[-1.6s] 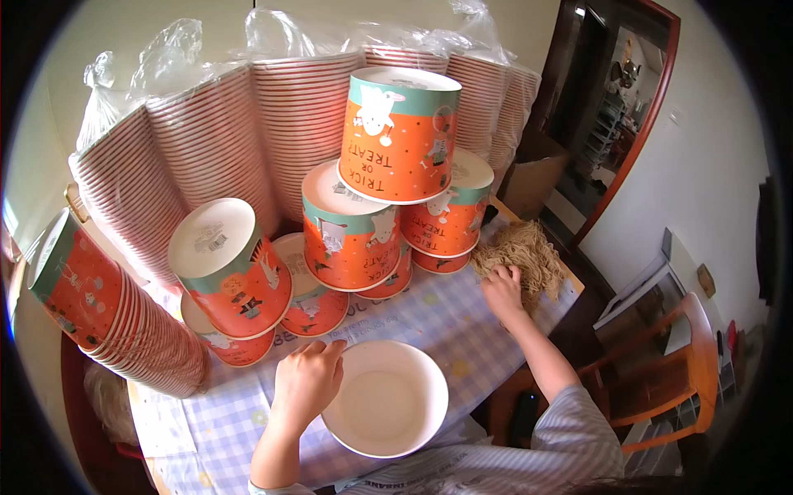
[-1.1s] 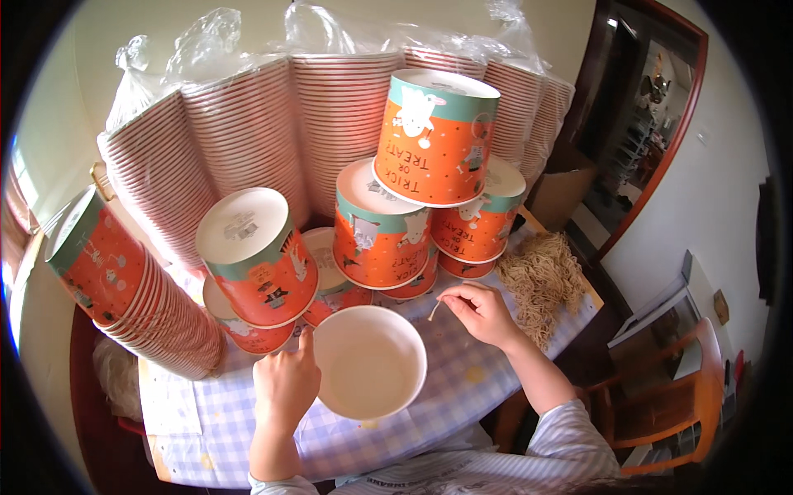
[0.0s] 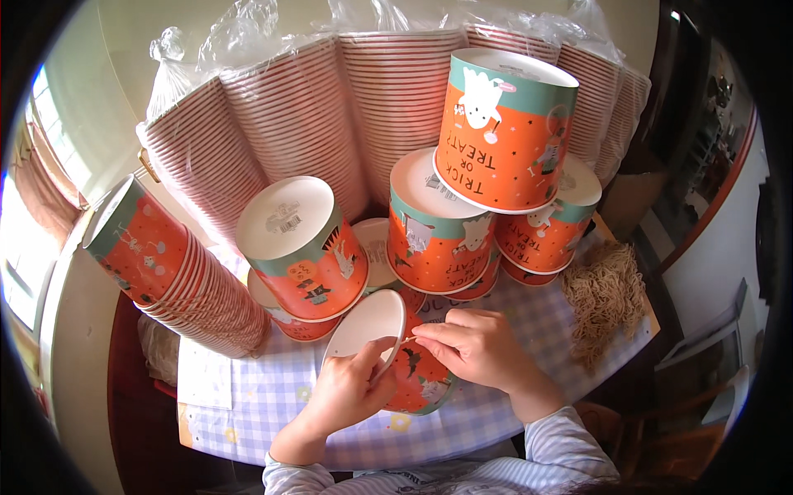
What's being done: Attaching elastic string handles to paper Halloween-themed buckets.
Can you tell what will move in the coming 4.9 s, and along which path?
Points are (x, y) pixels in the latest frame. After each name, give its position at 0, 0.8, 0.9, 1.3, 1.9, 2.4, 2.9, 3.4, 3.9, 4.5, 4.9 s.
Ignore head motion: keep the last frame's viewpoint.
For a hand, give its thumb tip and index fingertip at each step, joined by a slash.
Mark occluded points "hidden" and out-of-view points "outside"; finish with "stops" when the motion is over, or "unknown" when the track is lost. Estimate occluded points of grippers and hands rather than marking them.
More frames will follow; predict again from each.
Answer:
orange Halloween paper bucket: (390, 355) (391, 351) (391, 351) (392, 356) (385, 374) (375, 378) (374, 381) (382, 401) (405, 388) (390, 395) (390, 395)
tan string handle: (409, 339) (416, 338) (417, 338) (419, 341) (412, 354) (401, 365) (402, 373) (429, 373) (424, 366) (417, 372) (425, 376)
left hand: (388, 373)/(391, 349) (389, 376)/(394, 352) (391, 377)/(394, 351) (393, 363)/(404, 346) (401, 366)/(402, 358) (383, 367)/(394, 373) (368, 361)/(377, 368) (412, 379)/(434, 350) (396, 377)/(418, 348) (401, 372)/(414, 361) (413, 391)/(420, 367)
right hand: (430, 339)/(420, 332) (434, 337)/(437, 338) (433, 339)/(435, 339) (429, 343)/(430, 341) (423, 353)/(418, 345) (426, 363)/(418, 348) (430, 376)/(428, 366) (452, 370)/(446, 351) (442, 340)/(439, 318) (451, 370)/(435, 355) (442, 373)/(431, 356)

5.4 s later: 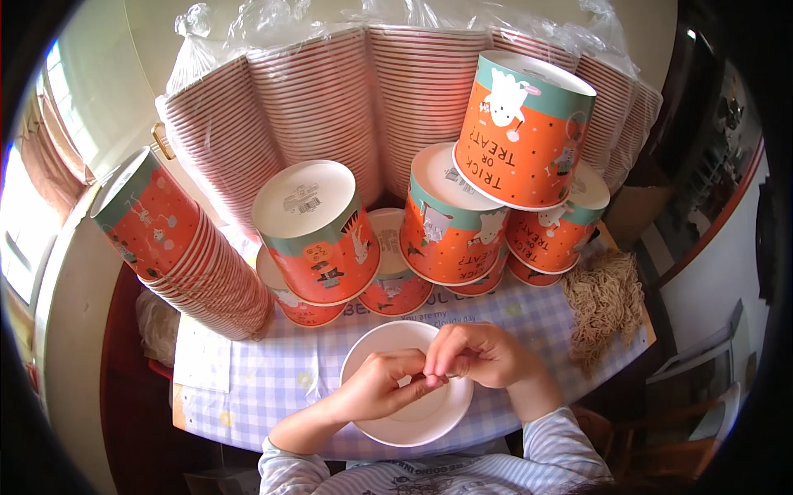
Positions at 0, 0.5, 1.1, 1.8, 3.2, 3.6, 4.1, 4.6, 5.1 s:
tan string handle: (425, 376) (434, 349) (432, 358) (423, 349) (422, 341) stops
left hand: (434, 386)/(438, 376) (423, 359)/(430, 359) (420, 354)/(416, 349) (417, 348)/(411, 343) (418, 348)/(417, 337) (419, 351)/(413, 340) (421, 350)/(420, 338) stops
right hand: (451, 367)/(445, 373) (446, 350)/(441, 342) (444, 371)/(450, 369) (429, 359)/(439, 344) (430, 343)/(430, 331) stops

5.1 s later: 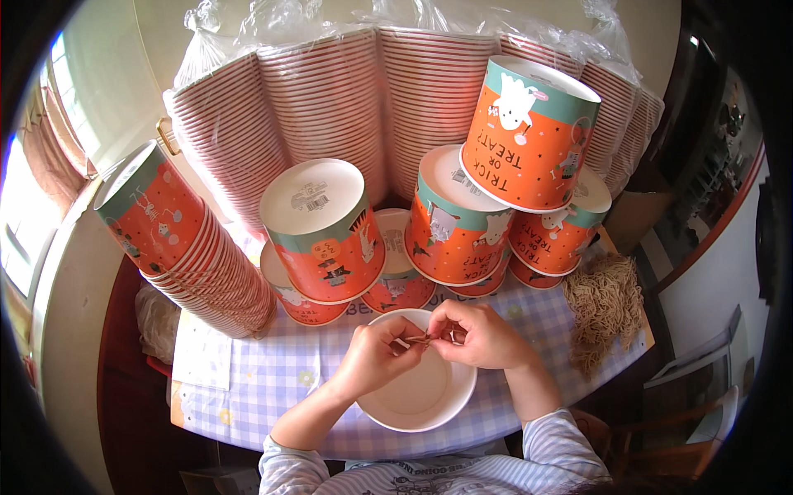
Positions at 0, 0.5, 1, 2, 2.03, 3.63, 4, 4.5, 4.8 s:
tan string handle: (421, 339) (421, 343) (433, 343) (438, 355) (438, 355) (436, 344) (435, 341) stops
left hand: (419, 348)/(420, 337) (421, 351)/(419, 322) (420, 349)/(416, 316) (424, 351)/(421, 317) (425, 351)/(421, 317) (422, 344)/(422, 340) (418, 337)/(416, 337) stops
right hand: (433, 345)/(434, 332) (434, 341)/(433, 331) (441, 332)/(442, 318) (433, 347)/(434, 338) (433, 345)/(436, 337) (440, 341)/(447, 333) (446, 338)/(452, 331) (453, 332)/(460, 326) (453, 338)/(458, 333)

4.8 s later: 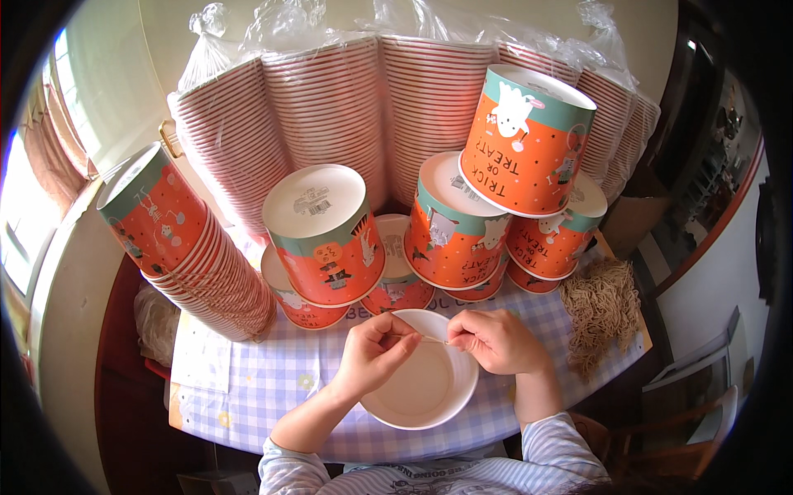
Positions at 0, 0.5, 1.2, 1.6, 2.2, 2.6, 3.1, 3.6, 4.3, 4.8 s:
orange Halloween paper bucket: (418, 370) (410, 352) (420, 362) (416, 372) (457, 345) (477, 347) (433, 346) (435, 349) (402, 398) (393, 417)
tan string handle: (435, 339) (446, 341) (474, 324) (507, 314) (561, 312) (539, 333) (543, 334) (565, 372) (562, 390) (572, 398)
left hand: (415, 337)/(411, 338) (398, 332)/(391, 333) (410, 334)/(406, 331) (416, 339)/(415, 335) (434, 346)/(432, 331) (479, 320)/(477, 306) (451, 300)/(449, 294) (461, 303)/(458, 300) (442, 346)/(435, 347) (430, 365)/(414, 364)
right hand: (452, 341)/(457, 336) (477, 357)/(481, 356) (538, 314)/(536, 305) (613, 282)/(612, 278) (626, 321)/(620, 311) (619, 348)/(614, 334) (648, 350)/(638, 338) (675, 401)/(676, 394) (682, 384)/(684, 373) (695, 381)/(698, 367)

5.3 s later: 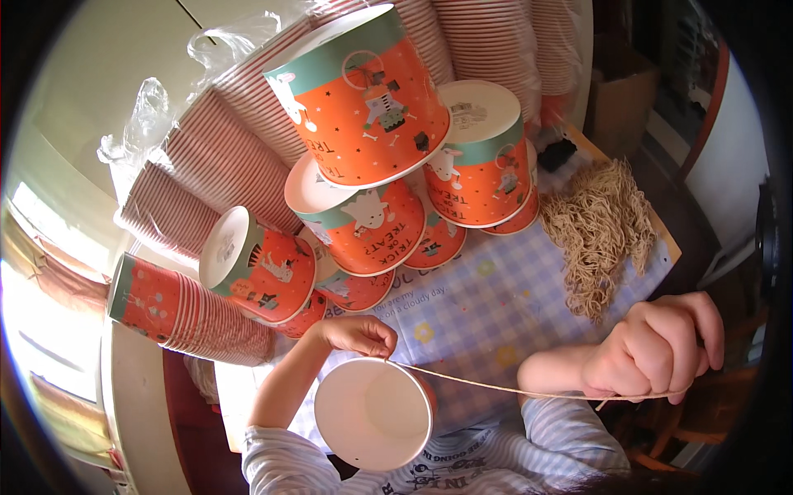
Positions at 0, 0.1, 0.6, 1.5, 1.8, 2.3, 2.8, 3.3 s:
orange Halloween paper bucket: (374, 413) (379, 412) (384, 404) (394, 343) (394, 343) (394, 343) (400, 339) (402, 341)
tan string handle: (514, 390) (513, 390) (477, 345) (355, 326) (371, 423) (362, 379) (382, 391) (383, 391)
left hand: (388, 354)/(378, 359) (382, 337)/(377, 349) (340, 378)/(337, 365) (351, 349)/(348, 336) (312, 396)/(318, 388) (353, 396)/(354, 392) (353, 379)/(359, 375) (355, 377)/(358, 374)
right hand: (707, 363)/(710, 359) (703, 369)/(707, 363) (565, 354)/(558, 332) (357, 374)/(316, 346) (402, 475)/(356, 454) (367, 384)/(342, 373) (391, 387)/(380, 378) (390, 377)/(377, 370)

